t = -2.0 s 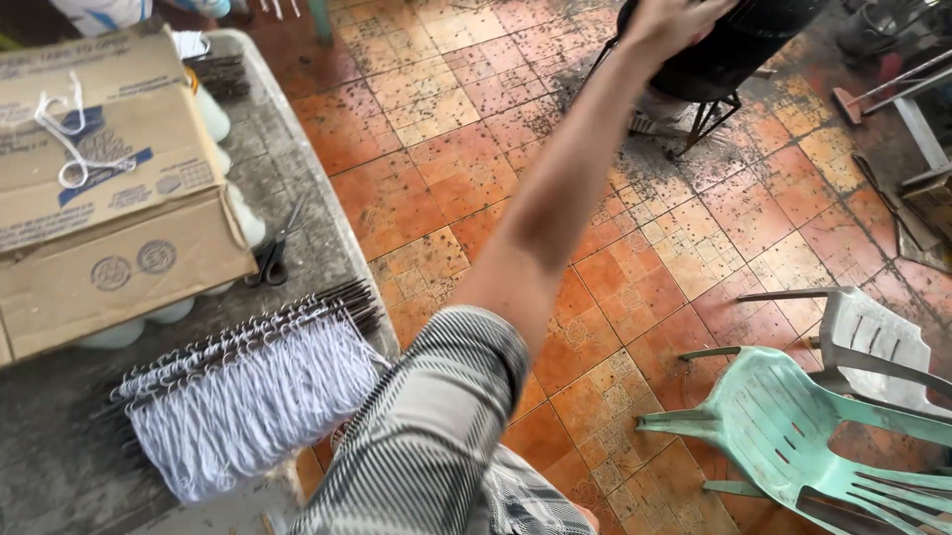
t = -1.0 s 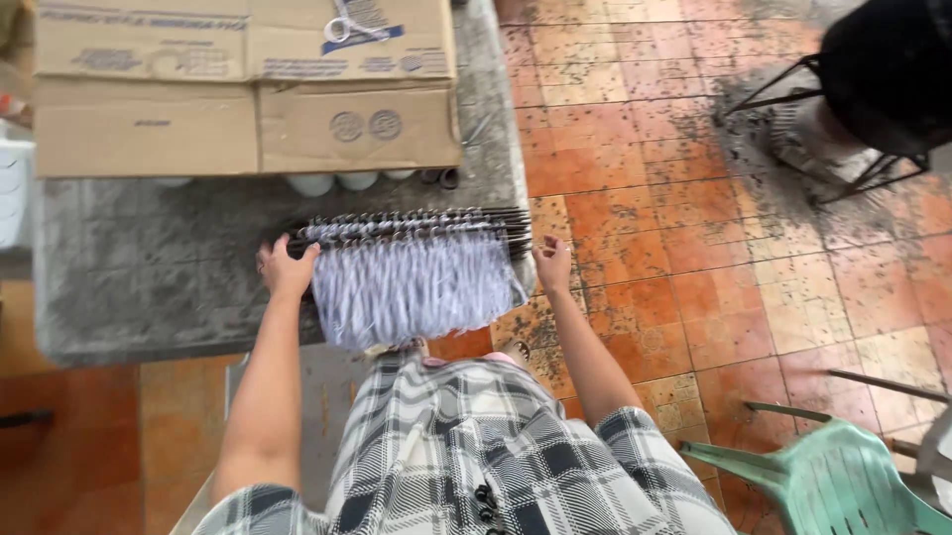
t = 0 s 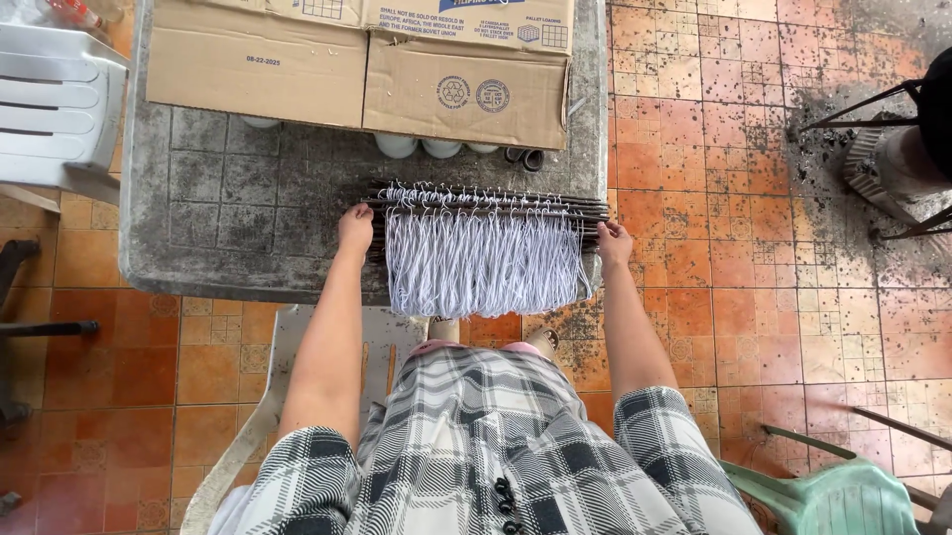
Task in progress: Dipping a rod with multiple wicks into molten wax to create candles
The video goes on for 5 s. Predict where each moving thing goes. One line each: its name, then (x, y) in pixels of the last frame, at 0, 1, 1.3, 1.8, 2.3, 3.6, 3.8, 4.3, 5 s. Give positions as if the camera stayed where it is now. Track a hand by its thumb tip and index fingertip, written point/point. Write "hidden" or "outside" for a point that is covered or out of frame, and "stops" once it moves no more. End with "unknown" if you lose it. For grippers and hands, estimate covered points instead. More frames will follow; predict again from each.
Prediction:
dark rod with white wicks: (483, 213) (485, 209) (497, 213) (636, 260) (896, 382) outside outside outside outside
left hand: (371, 212)/(368, 209) (370, 205)/(370, 207) (378, 196)/(371, 198) (517, 191)/(524, 187) (752, 254)/(754, 258) (909, 300)/(905, 308) (909, 295)/(905, 305) (912, 313)/(917, 325) (920, 347)/(922, 353)
right hand: (600, 223)/(606, 224) (600, 222)/(612, 218) (639, 233)/(643, 234) (771, 332)/(771, 330) outside outside outside outside outside

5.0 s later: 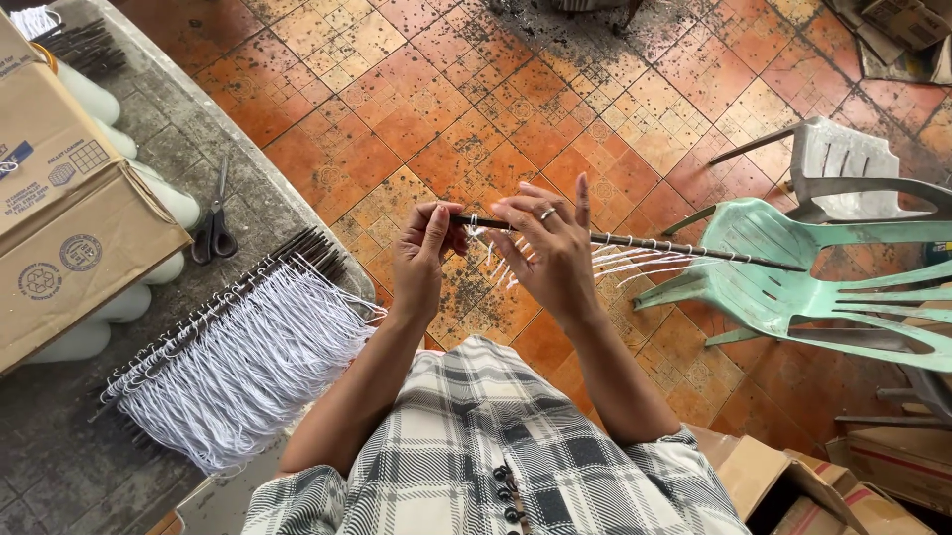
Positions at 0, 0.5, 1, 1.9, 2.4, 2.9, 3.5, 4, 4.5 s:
dark rod with white wicks: (613, 241) (613, 236) (609, 235) (614, 237) (613, 235) (604, 232) (605, 227) (598, 217) (604, 213)
left hand: (442, 212)/(457, 210) (442, 216)/(458, 214) (436, 213)/(451, 211) (428, 217)/(445, 215) (423, 215)/(439, 213) (421, 216)/(439, 213) (411, 212)/(430, 209) (400, 205)/(418, 203) (397, 201)/(414, 199)
right hand: (489, 231)/(489, 214) (489, 228)/(481, 223) (481, 229)/(483, 222) (490, 236)/(496, 215) (513, 234)/(515, 222) (493, 232)/(492, 226) (517, 233)/(525, 214) (612, 229)/(632, 206) (611, 242)/(635, 220)

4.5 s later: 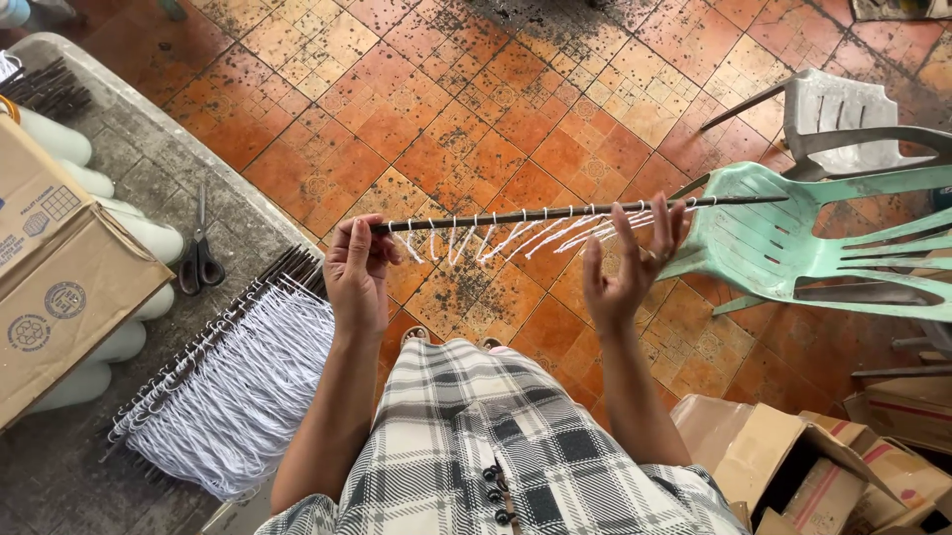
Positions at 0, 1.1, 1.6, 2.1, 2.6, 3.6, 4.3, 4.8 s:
dark rod with white wicks: (573, 211) (579, 213) (575, 209) (565, 201) (593, 208) (587, 230) (575, 237) (570, 242)
left hand: (359, 222)/(377, 217) (361, 214)/(381, 212) (355, 213)/(374, 210) (350, 213)/(370, 210) (365, 217)/(385, 213) (378, 226)/(398, 224) (368, 237)/(386, 233) (369, 240)/(388, 238)
right hand: (586, 238)/(606, 213) (566, 290)/(569, 286) (573, 235)/(581, 234) (519, 295)/(518, 286) (477, 257)/(482, 242) (543, 239)/(539, 218) (537, 245)/(537, 224) (503, 260)/(498, 234)

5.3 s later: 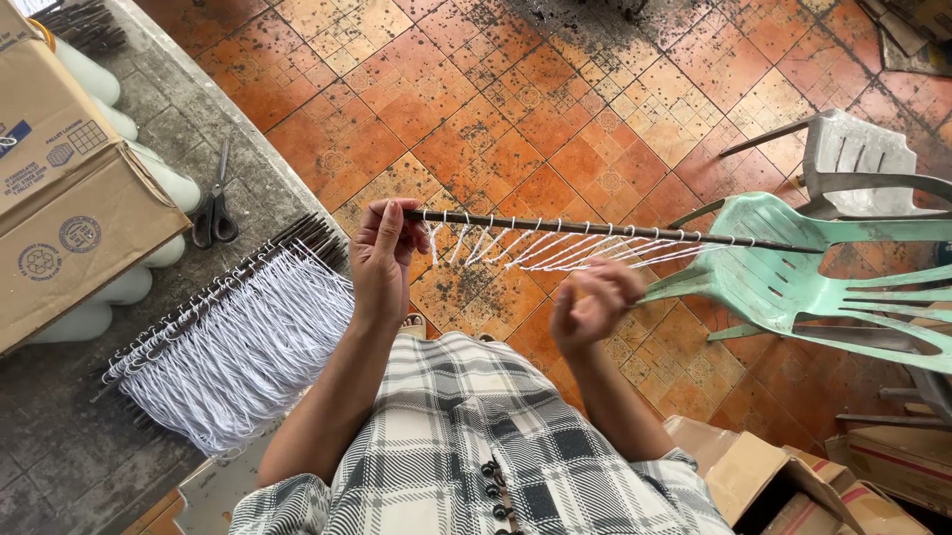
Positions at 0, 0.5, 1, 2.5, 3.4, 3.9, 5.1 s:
dark rod with white wicks: (604, 229) (627, 219) (613, 218) (622, 186) (611, 194) (614, 198) (603, 202)
left hand: (395, 207)/(413, 205) (383, 196)/(406, 193) (399, 207)/(420, 204) (372, 192)/(395, 186) (376, 197)/(396, 192) (376, 198)/(397, 194) (368, 203)/(389, 199)
right hand: (555, 281)/(575, 274) (487, 285)/(493, 252) (467, 273)/(460, 268) (437, 309)/(426, 276) (460, 304)/(456, 288) (442, 289)/(436, 257) (495, 262)/(516, 242)

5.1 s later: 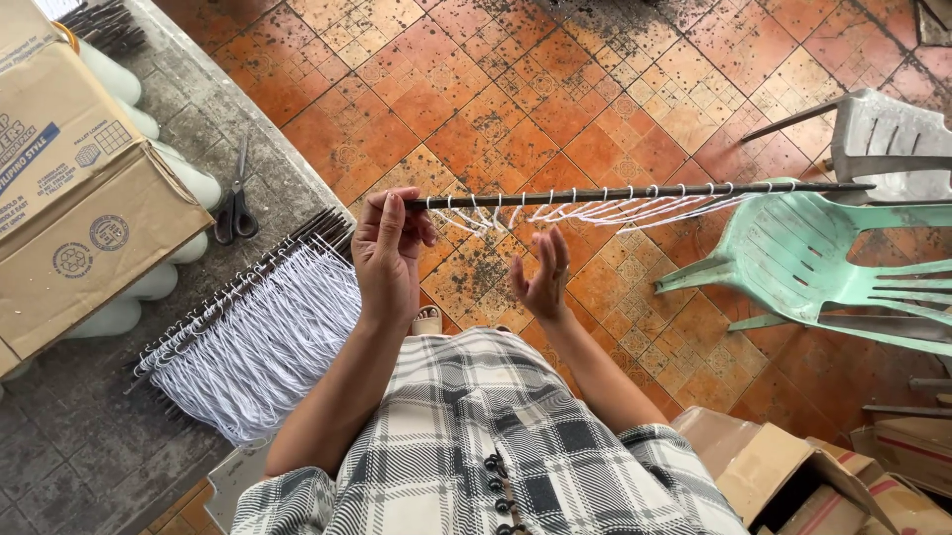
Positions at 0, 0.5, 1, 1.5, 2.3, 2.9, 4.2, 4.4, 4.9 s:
dark rod with white wicks: (631, 193) (628, 192) (599, 193) (598, 190) (569, 199) (553, 195) (533, 182) (535, 183) (540, 189)
left hand: (392, 199)/(412, 194) (376, 201)/(399, 195) (360, 195)/(381, 190) (350, 199)/(370, 197) (329, 191)/(351, 190) (319, 183)/(340, 180) (314, 160)/(336, 161) stops
right hand: (514, 254)/(536, 234) (506, 286)/(510, 256) (746, 242)/(791, 227) (708, 220)/(729, 188) (677, 218)/(683, 188) (648, 227)/(665, 198) (625, 214)/(640, 185) (615, 220)/(630, 190) (611, 224)/(639, 198)

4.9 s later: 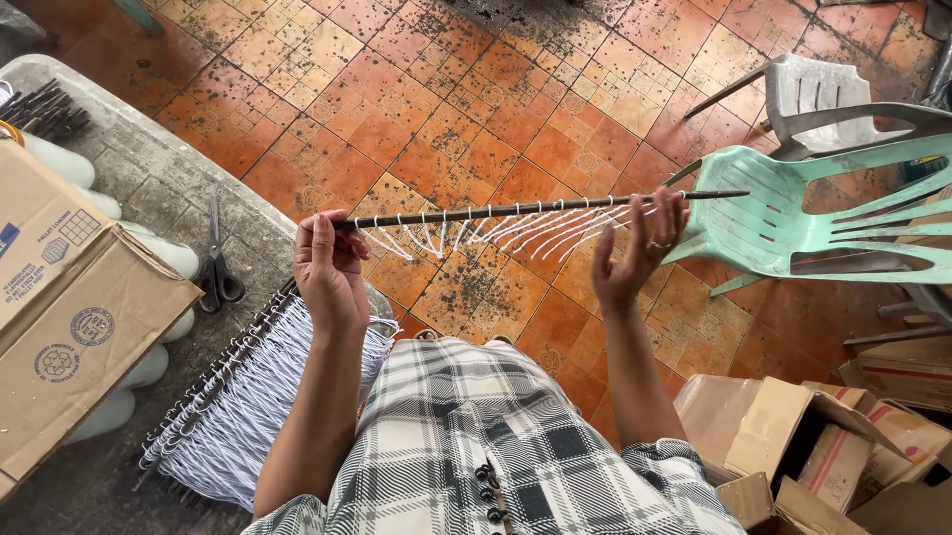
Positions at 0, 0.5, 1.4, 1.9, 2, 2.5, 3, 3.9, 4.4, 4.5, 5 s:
dark rod with white wicks: (538, 207) (535, 205) (538, 222) (523, 221) (521, 211) (556, 105) outside outside outside outside outside
left hand: (318, 220)/(339, 216) (318, 220)/(339, 216) (335, 221)/(354, 218) (325, 205)/(345, 205) (324, 197)/(345, 196) (375, 148)/(378, 148) (494, 165)/(493, 159) (473, 123)/(478, 108) (436, 182)/(426, 167) (432, 173)/(432, 162) (417, 135)/(407, 114)
right hand: (607, 226)/(630, 197) (643, 218)/(663, 188) (509, 237)/(510, 206) (488, 232)/(490, 200) (507, 224)/(512, 187) (570, 111)/(567, 99) outside outside outside outside outside

